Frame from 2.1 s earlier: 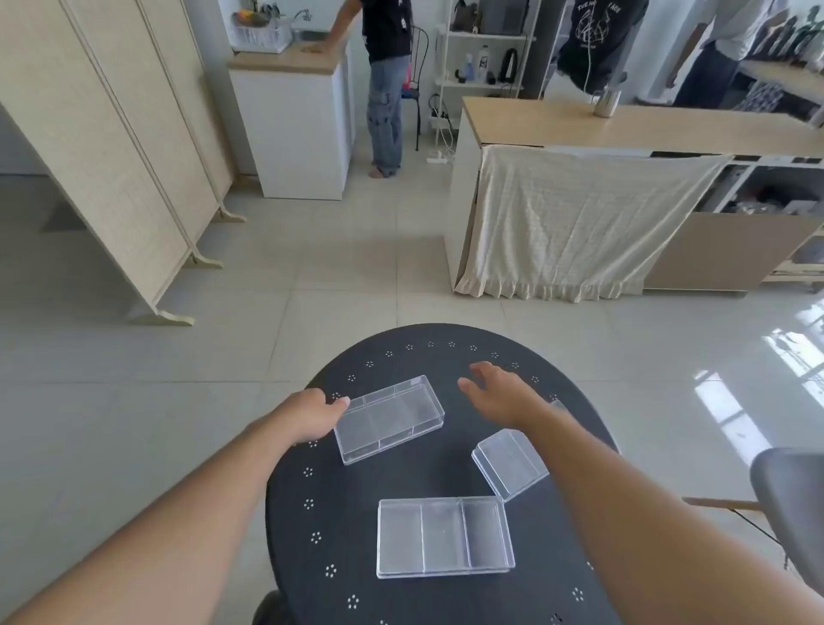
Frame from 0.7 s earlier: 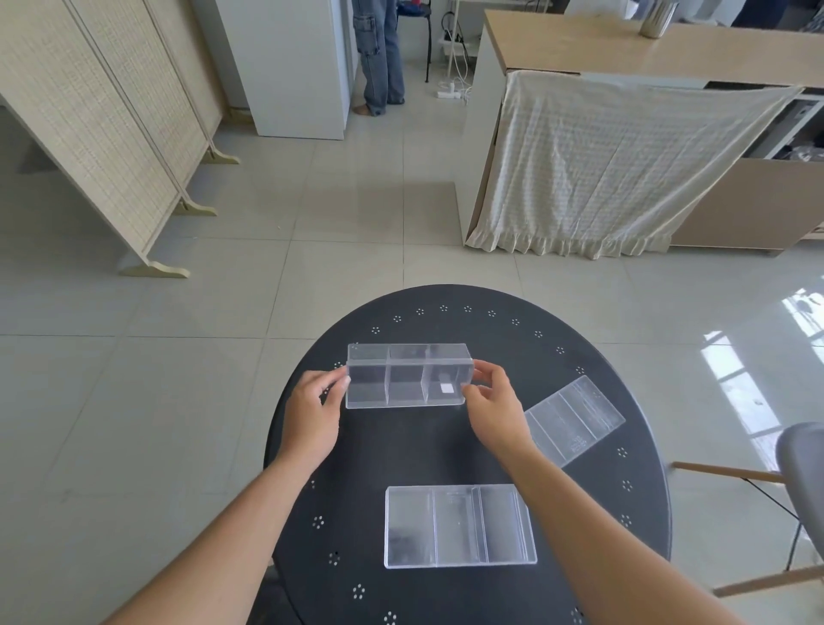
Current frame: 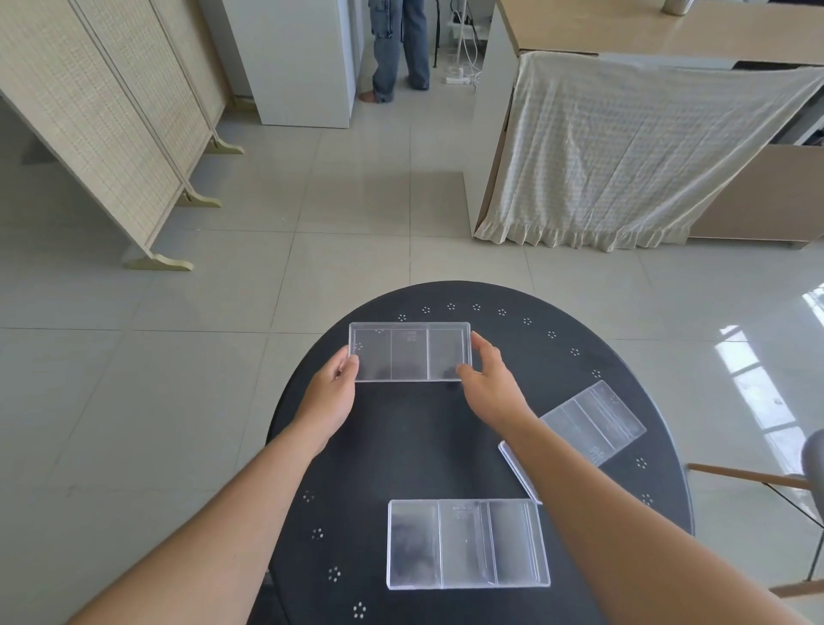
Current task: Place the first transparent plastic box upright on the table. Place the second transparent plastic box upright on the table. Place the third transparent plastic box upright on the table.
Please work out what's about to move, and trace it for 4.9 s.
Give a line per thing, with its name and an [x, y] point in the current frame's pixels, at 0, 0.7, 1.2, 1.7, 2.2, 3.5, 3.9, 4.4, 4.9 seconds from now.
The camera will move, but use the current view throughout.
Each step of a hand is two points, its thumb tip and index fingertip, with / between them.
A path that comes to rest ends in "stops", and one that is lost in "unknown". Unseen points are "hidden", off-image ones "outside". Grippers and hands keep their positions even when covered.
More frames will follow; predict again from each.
transparent plastic box: [575, 436] [575, 436] [576, 443] [567, 441] [574, 423] [546, 414] stops
transparent plastic box: [467, 544] [467, 544] [467, 544] [467, 544] [467, 544] [467, 544] [467, 544] [468, 541] [481, 511]
left hand: [354, 358]/[364, 343] [372, 355]/[368, 332] [518, 472]/[545, 455] [496, 464]/[489, 428] [492, 446]/[498, 412] [459, 443]/[458, 418] [404, 502]/[389, 481] [417, 542]/[401, 525] [462, 530]/[426, 488]
right hand: [467, 364]/[467, 329] [493, 359]/[506, 330] [610, 428]/[628, 412] [620, 447]/[626, 460] [650, 443]/[652, 428] [615, 452]/[623, 420] [587, 528]/[580, 508] [583, 612]/[544, 555] [541, 555]/[560, 512]

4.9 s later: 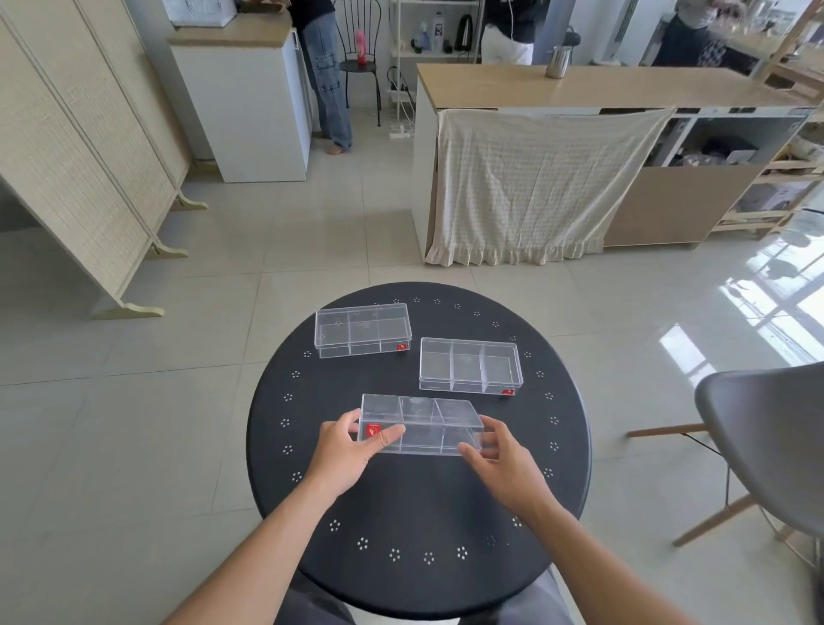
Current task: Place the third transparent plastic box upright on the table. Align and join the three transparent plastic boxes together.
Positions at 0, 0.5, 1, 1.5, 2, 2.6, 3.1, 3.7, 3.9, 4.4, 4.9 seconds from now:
transparent plastic box: [470, 366] [470, 366] [470, 366] [470, 366] [470, 366] [466, 371] [418, 380] [373, 381] stops
transparent plastic box: [420, 425] [419, 440] [425, 466] stops
left hand: [401, 425]/[378, 416] [388, 427]/[344, 465] [386, 451]/[341, 481] [385, 458]/[350, 471] [401, 389]/[397, 372] [437, 386]/[433, 370] [388, 397]/[381, 379] [340, 400]/[334, 382] [340, 401]/[333, 383] [339, 394]/[333, 380] [340, 401]/[345, 377]
right hand: [463, 444]/[477, 419] [472, 424]/[477, 428] [480, 442]/[478, 456] [473, 444]/[484, 455] [501, 398]/[512, 388] [492, 394]/[502, 364] [444, 402]/[454, 373] [395, 401]/[406, 371] [394, 402]/[406, 373] [393, 398]/[403, 373] [402, 403]/[408, 377]

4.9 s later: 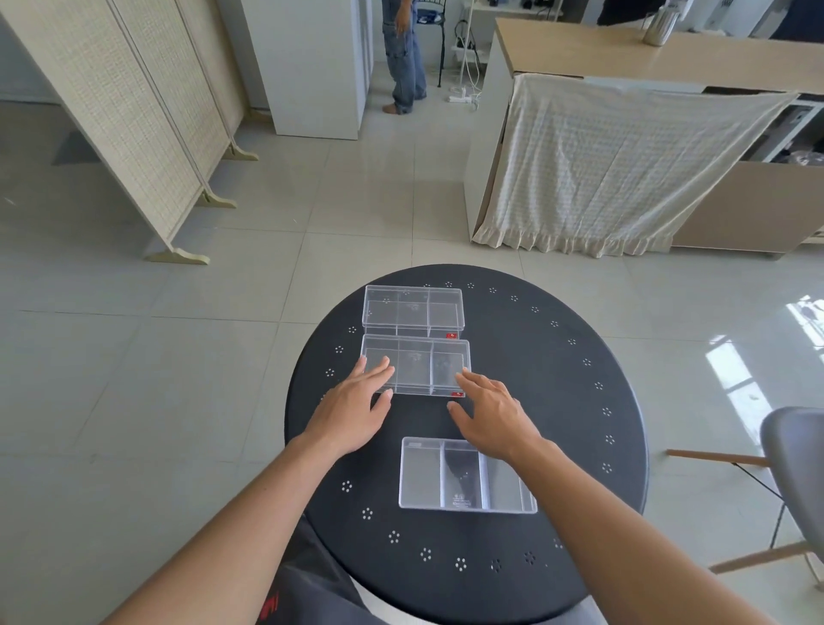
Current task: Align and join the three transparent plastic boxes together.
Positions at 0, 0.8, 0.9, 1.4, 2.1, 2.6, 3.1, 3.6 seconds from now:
transparent plastic box: [466, 475] [449, 466] [444, 461] [421, 442] [415, 413] [412, 397] stops
left hand: [387, 390]/[393, 364] [414, 463]/[426, 432] [411, 463]/[420, 427] [398, 440]/[393, 422] [394, 410]/[387, 390] [382, 386]/[387, 384] [376, 333]/[352, 313] [380, 335]/[367, 309]
right hand: [451, 401]/[459, 373] [496, 472]/[489, 457] [485, 468]/[483, 443] [438, 458]/[454, 412] [429, 429]/[448, 388] [431, 407]/[443, 379] [439, 353]/[464, 319] [438, 349]/[464, 317]

